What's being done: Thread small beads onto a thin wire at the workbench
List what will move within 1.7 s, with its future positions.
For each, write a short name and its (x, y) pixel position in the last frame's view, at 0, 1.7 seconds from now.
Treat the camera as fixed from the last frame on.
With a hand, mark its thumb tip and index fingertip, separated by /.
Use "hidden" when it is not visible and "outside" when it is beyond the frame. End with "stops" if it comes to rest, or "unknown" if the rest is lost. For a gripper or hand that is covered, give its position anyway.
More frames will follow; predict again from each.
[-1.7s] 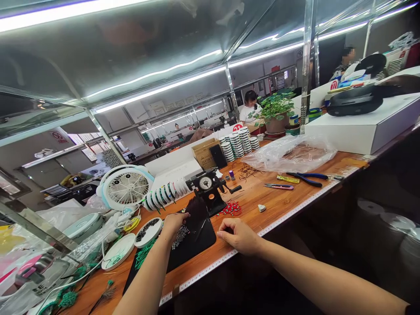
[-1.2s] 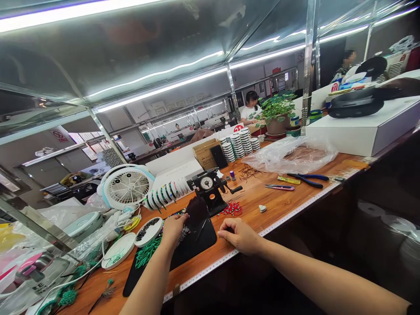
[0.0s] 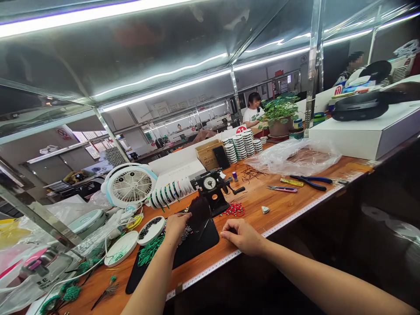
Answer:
left hand: (190, 210)/(188, 216) (212, 285)/(216, 281)
right hand: (223, 233)/(225, 237) (220, 286)/(225, 293)

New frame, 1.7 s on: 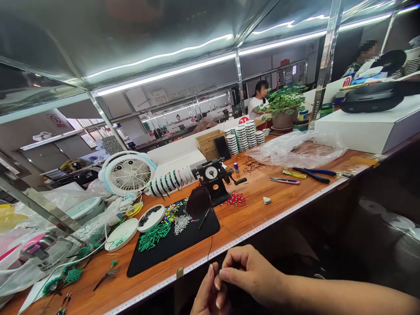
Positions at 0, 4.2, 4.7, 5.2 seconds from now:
thin dark wire: (210, 252) (215, 245) (216, 246) (218, 250)
right hand: (222, 273)/(226, 278) (229, 278)/(237, 283) (229, 276)/(237, 284) (224, 268)/(233, 277)

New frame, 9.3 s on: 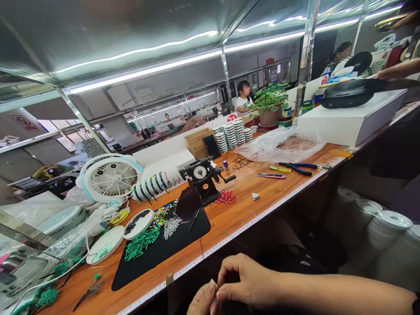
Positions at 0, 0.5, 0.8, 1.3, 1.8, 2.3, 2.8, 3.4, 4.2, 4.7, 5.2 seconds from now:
thin dark wire: (204, 261) (235, 218) (250, 210) (250, 219) (246, 219) (224, 219) (221, 222) (219, 228) (209, 247) (214, 239) (218, 239)
small red and white bead: hidden hidden hidden hidden hidden (225, 241) (221, 245) (216, 248) (212, 256) hidden hidden
right hand: (218, 293)/(222, 289) (241, 241)/(246, 248) (258, 235)/(265, 242) (259, 243)/(265, 249) (254, 238)/(259, 245) (227, 238)/(228, 240) (222, 241)/(226, 244) (218, 247)/(222, 250) (220, 263)/(218, 263) (219, 250)/(221, 254) (215, 247)/(221, 250)

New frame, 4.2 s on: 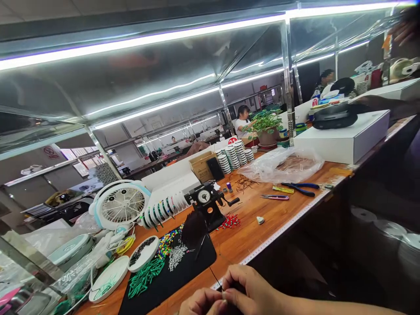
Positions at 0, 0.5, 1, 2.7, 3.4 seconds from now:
thin dark wire: (216, 278) (221, 269) (225, 269) hidden (227, 252)
right hand: (228, 298)/(226, 298) (226, 282)/(228, 287) (222, 278)/(228, 282) (249, 274)/(238, 268) outside

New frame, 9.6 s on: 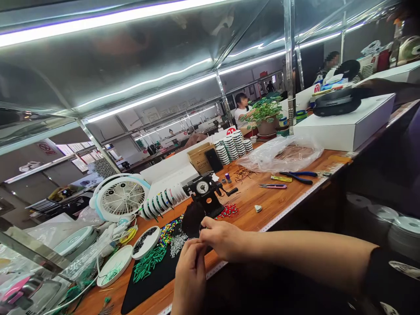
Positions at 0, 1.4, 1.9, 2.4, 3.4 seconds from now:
left hand: (205, 248)/(210, 248) (199, 247)/(208, 237) (207, 240)/(210, 242) (211, 238)/(210, 244) (209, 237)/(209, 233)
right hand: (209, 243)/(204, 245) (204, 229)/(208, 236) (212, 238)/(211, 240) (212, 239)/(209, 245) (213, 236)/(211, 240)

